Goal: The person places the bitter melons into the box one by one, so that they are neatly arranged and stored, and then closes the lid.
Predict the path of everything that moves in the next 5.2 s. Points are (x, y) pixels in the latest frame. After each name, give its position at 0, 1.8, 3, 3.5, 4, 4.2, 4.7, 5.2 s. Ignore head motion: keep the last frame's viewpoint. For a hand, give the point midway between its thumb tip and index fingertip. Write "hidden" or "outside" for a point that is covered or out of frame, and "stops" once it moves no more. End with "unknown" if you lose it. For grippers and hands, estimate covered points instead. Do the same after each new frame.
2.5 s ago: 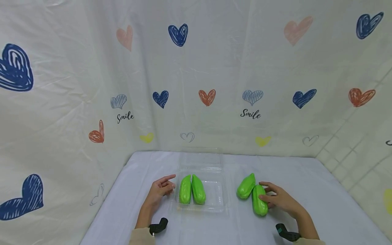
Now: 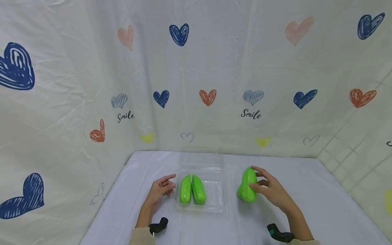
green bitter melon: (249, 184) (222, 189) (210, 187) (209, 189) stops
right hand: (256, 176) (228, 181) (215, 179) (213, 180) (212, 181) (212, 182) (212, 183) (211, 186)

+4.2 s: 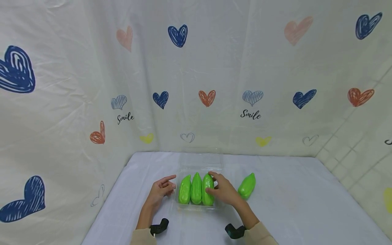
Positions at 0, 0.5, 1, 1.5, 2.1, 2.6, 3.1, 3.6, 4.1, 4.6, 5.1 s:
right hand: (212, 182) (212, 183) (211, 186) (212, 191) (212, 191) (212, 191) (220, 183) (241, 175) (255, 175) (258, 179) (257, 182)

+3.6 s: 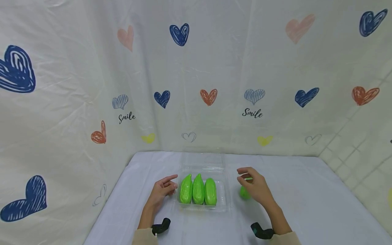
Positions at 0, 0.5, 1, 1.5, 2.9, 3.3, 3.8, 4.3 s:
right hand: (243, 175) (257, 175) (260, 179) (259, 181) (255, 182) (255, 181) (254, 179) (252, 178)

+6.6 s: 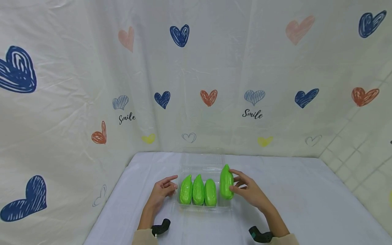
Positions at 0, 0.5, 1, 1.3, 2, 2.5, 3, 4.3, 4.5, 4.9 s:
green bitter melon: (227, 182) (222, 184) (221, 186) (221, 187) (221, 188) stops
right hand: (235, 179) (230, 182) (228, 184) (228, 185) (227, 186) (227, 188) (227, 188) (228, 189) (229, 187) (234, 181)

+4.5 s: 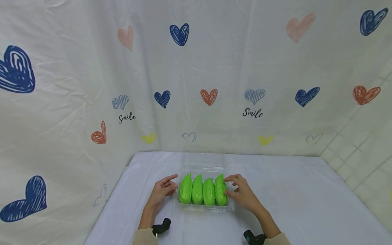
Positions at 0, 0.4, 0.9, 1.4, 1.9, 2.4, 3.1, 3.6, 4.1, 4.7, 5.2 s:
left hand: (182, 181) (181, 181) (177, 176) (179, 173) (184, 168) (187, 167) (187, 166) (187, 167) (187, 166) (182, 159) (183, 162)
right hand: (229, 187) (234, 180) (240, 174) (238, 170) (234, 169) (232, 169) (232, 168) (232, 170) (233, 169) (237, 163) (237, 164)

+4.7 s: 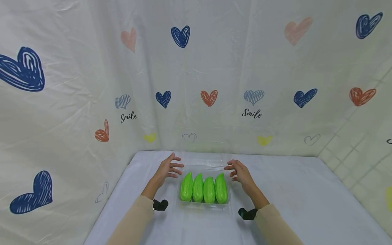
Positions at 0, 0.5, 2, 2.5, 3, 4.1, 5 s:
left hand: (183, 158) (183, 161) (184, 172) (182, 181) (181, 190) (184, 196) (185, 196)
right hand: (236, 163) (236, 163) (236, 176) (238, 185) (237, 197) stops

